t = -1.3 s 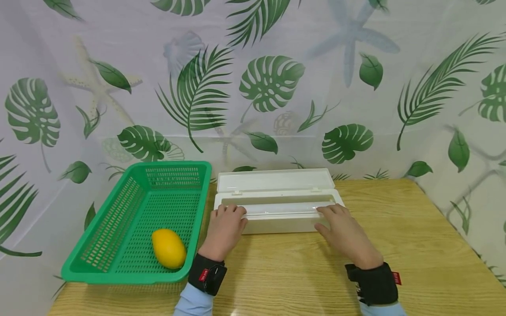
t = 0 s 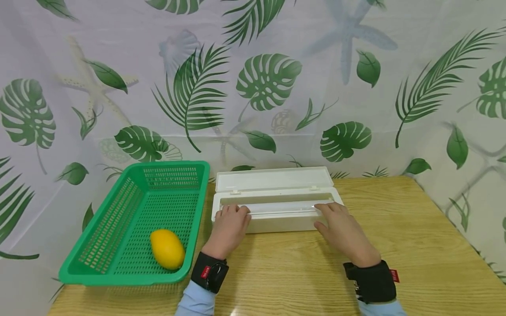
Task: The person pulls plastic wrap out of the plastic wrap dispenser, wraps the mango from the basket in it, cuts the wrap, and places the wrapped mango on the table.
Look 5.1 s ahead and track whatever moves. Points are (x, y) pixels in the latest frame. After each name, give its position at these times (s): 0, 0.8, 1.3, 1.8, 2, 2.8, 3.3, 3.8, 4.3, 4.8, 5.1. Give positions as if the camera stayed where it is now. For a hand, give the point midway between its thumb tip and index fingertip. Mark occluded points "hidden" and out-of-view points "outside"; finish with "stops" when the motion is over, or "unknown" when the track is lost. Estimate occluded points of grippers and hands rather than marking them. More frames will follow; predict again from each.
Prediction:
right hand: (318, 210) (319, 210) (323, 208) (322, 209) (323, 207) (323, 201) stops

